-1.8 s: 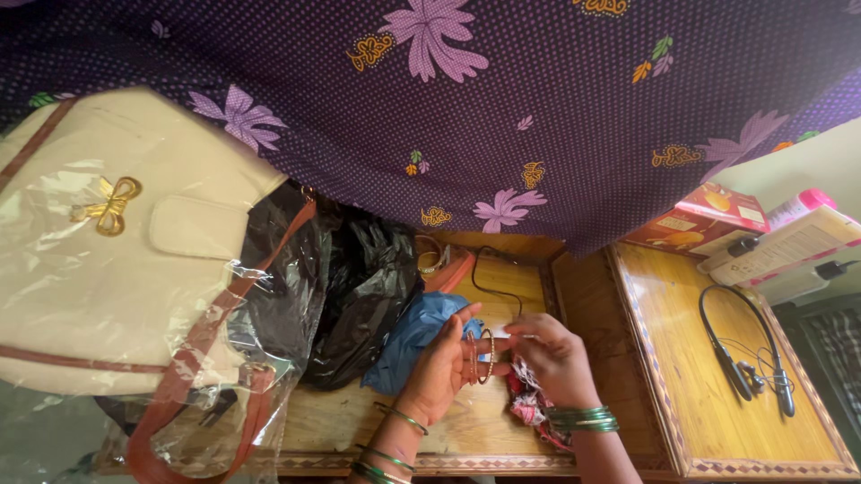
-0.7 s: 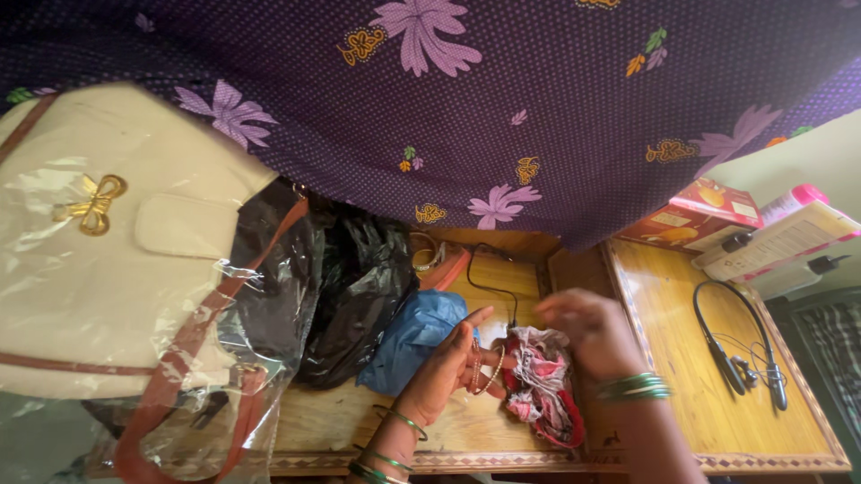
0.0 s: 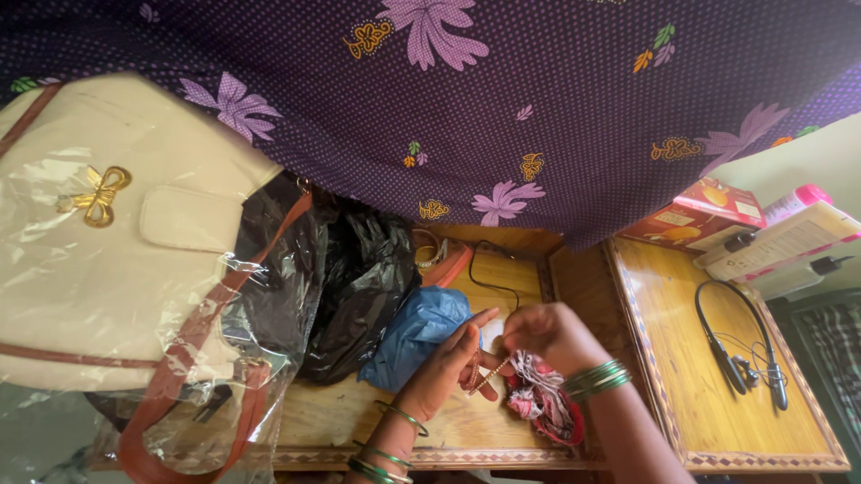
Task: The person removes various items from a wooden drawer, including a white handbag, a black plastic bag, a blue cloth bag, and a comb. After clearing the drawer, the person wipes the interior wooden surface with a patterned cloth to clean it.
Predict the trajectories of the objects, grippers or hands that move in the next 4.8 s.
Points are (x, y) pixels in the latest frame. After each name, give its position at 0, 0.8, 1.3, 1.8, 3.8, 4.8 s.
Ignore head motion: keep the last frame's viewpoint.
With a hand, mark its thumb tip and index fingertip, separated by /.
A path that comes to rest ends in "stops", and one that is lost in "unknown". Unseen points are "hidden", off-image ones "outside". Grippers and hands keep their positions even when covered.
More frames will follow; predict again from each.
bunch of gold bangles: (488, 374) (482, 384) (488, 375) (440, 328) (484, 355) (470, 349)
wide green and gold bangle: (425, 247) (425, 247) (425, 247) (425, 247) (425, 247) (533, 303)
left hand: (468, 324)/(494, 312) (477, 334)/(504, 321) (472, 328)/(497, 312) (454, 335)/(450, 284) (490, 363)/(502, 352) (485, 353)/(496, 346)
right hand: (514, 342)/(508, 338) (498, 365)/(488, 355) (558, 352)/(556, 350) (617, 442)/(596, 400) (550, 303)/(539, 284) (546, 320)/(537, 316)

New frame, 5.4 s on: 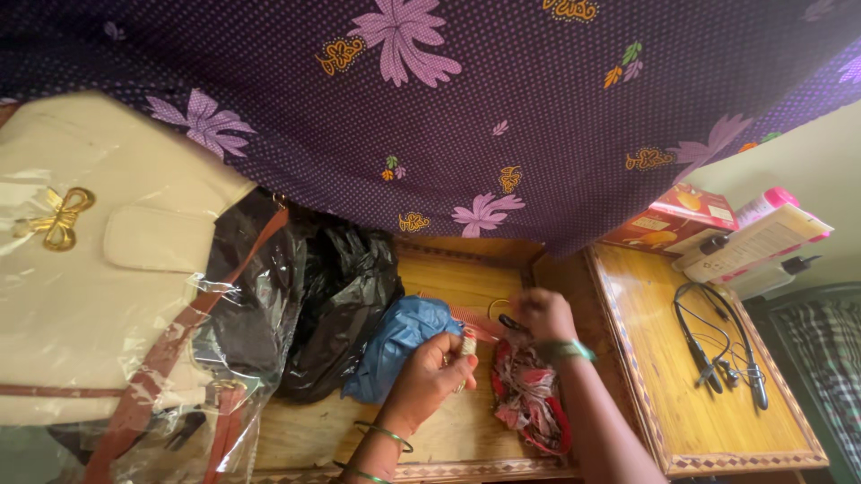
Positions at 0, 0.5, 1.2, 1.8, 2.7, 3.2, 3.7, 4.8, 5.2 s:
bunch of gold bangles: (463, 355) (452, 370) (450, 363) (456, 359) (442, 347) (446, 348) (445, 334) (406, 317) (502, 369)
wide green and gold bangle: (467, 352) (456, 363) (455, 365) (458, 362) (438, 340) (441, 341) (442, 329) hidden hidden
thin gold bangle: (500, 312) (509, 301) (536, 313) (499, 342) hidden hidden hidden hidden hidden
small black hair clip: (511, 323) hidden hidden hidden hidden (478, 392) (479, 352) hidden hidden
left hand: (475, 359)/(473, 359) (466, 352)/(462, 347) (453, 343)/(458, 335) (456, 343)/(466, 332) (456, 347)/(460, 333) (455, 345)/(463, 337) (485, 355)/(476, 361) (439, 324)/(439, 340) (537, 402)/(534, 403)
right hand: (522, 308)/(515, 303) (521, 282)/(533, 281) (548, 333)/(557, 315) (511, 361)/(517, 340) (484, 361)/(484, 354) (497, 395)/(493, 397) (499, 364)/(503, 354) (507, 339)/(512, 314) (567, 394)/(559, 377)

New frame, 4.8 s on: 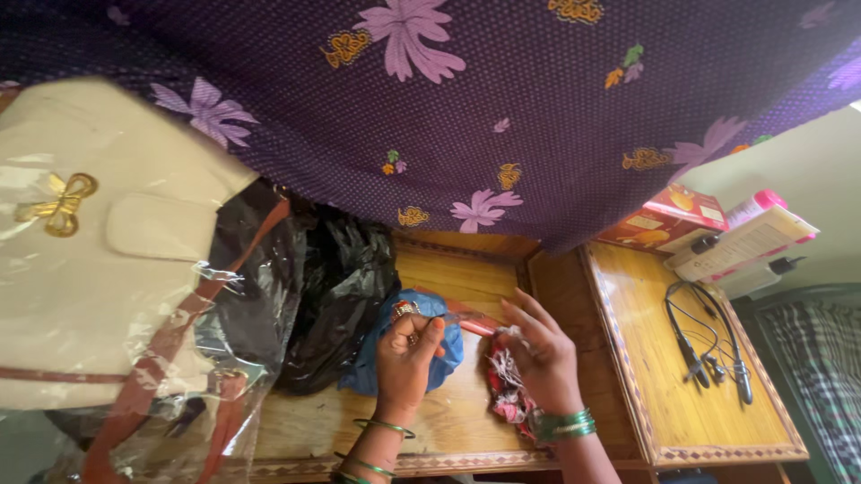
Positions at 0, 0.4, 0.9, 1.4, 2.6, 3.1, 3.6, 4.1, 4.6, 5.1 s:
bunch of gold bangles: (406, 315) (499, 368) outside (442, 412) (394, 365) (384, 349) (372, 331) (376, 330) (379, 333) hidden
blue bag: (397, 343) (397, 343) (397, 343) (397, 343) (430, 364) (420, 363) (433, 343) (429, 355) (417, 355) (428, 359)
left hand: (438, 323)/(438, 338) (532, 400)/(530, 402) outside (453, 418)/(457, 412) (419, 361)/(414, 371) (405, 348)/(406, 350) (434, 353)/(429, 324) (424, 348)/(419, 354) (413, 340)/(416, 349) (399, 328)/(405, 332)
right hand: (504, 339)/(510, 315) (563, 393)/(556, 377) outside (485, 371)/(480, 357) (469, 356)/(469, 349) (457, 369)/(459, 359) (469, 322)/(474, 312) (450, 317)/(458, 308) (428, 351)/(432, 343) (473, 356)/(468, 353)

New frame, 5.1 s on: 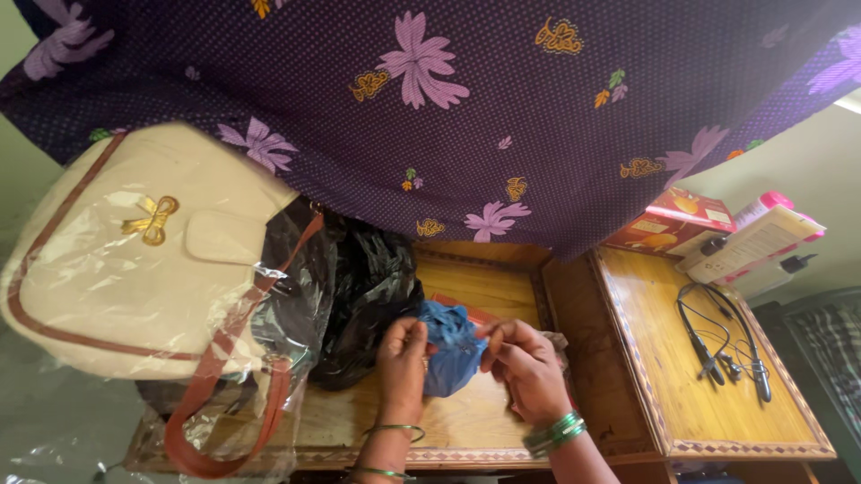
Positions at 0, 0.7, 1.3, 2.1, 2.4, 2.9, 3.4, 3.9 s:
bunch of gold bangles: hidden hidden (425, 341) (564, 314) (504, 352) (459, 344) hidden hidden
left hand: (422, 323)/(427, 326) (435, 324)/(420, 330) (425, 329)/(437, 318) (472, 355)/(475, 338) (475, 393)/(467, 400) (423, 365)/(429, 297) (420, 356)/(440, 296) (417, 321)/(413, 311)
right hand: (490, 346)/(486, 344) (515, 354)/(504, 332) (492, 380)/(489, 346) (555, 320)/(557, 293) (536, 352)/(527, 345) (477, 359)/(469, 348) (429, 347)/(429, 320) (484, 402)/(467, 372)

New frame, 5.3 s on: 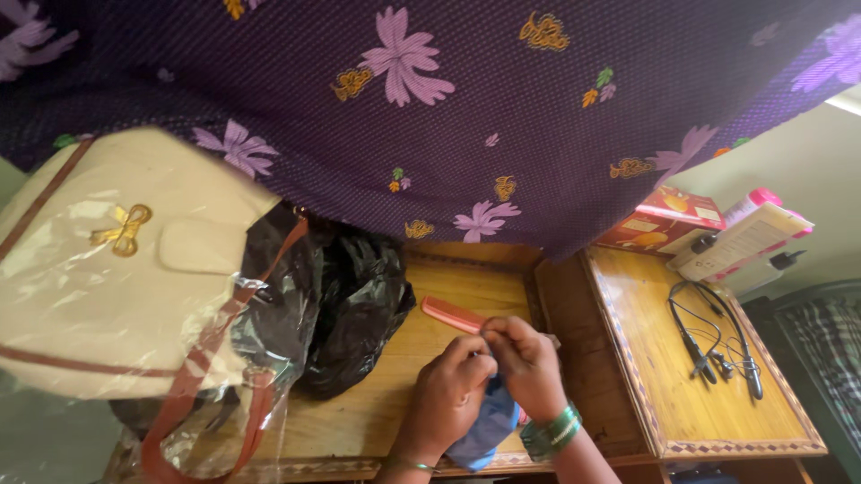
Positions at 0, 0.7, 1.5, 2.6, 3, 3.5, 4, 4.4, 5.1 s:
blue bag: (484, 419) (444, 388) (444, 385) (456, 403) (440, 401) (434, 391) (443, 389) (618, 300) (660, 270)
left hand: (486, 375)/(488, 367) (441, 340)/(434, 341) (436, 338)/(440, 343) (447, 354)/(446, 354) (443, 352)/(433, 351) (421, 344)/(410, 343) (401, 326)/(401, 329) (441, 342)/(450, 339) (545, 325)/(557, 319)
right hand: (493, 339)/(490, 337) (459, 358)/(451, 320) (474, 385)/(463, 375) (459, 374)/(457, 361) (451, 376)/(457, 357) (457, 378)/(461, 363) (467, 370)/(467, 350) (677, 282)/(686, 270) (686, 275)/(718, 241)

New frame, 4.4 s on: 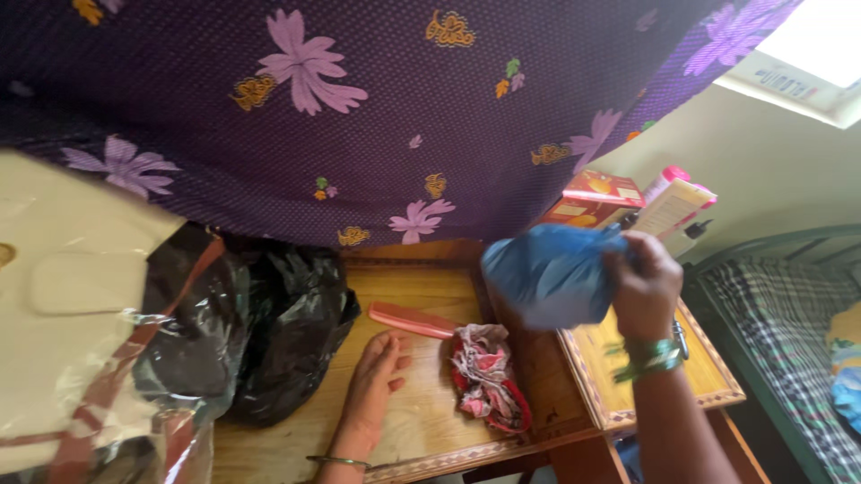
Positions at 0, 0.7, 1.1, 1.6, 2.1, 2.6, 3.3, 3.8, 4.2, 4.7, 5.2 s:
blue bag: (554, 276) (593, 241) (584, 237) stops
orange-pink comb: (414, 321) (414, 321) (409, 314) (411, 287) (370, 339) (383, 315) (371, 337) (388, 361) (400, 335) stops
black plastic bag: (287, 329) (287, 329) (287, 329) (287, 329) (287, 329) (287, 329) (287, 329) (287, 329) (287, 329) (307, 324) (314, 332)
left hand: (391, 341)/(402, 337) (492, 309)/(506, 301) (349, 365)/(370, 358) (372, 358)/(378, 353) (379, 354)/(379, 349) (377, 359)/(374, 358) (370, 355)/(368, 352) (364, 351)/(359, 343) (340, 346)/(304, 319) (369, 355)/(369, 349) (360, 346)/(328, 325)
right hand: (605, 251)/(612, 238) (616, 242)/(641, 207) (456, 317)/(445, 304) (445, 293)/(448, 292) (393, 381)/(391, 373) (414, 352)/(415, 343) (397, 369)/(394, 360) (403, 377)/(403, 368) (361, 309)/(337, 269) (388, 312)/(382, 306) (393, 403)/(360, 396)

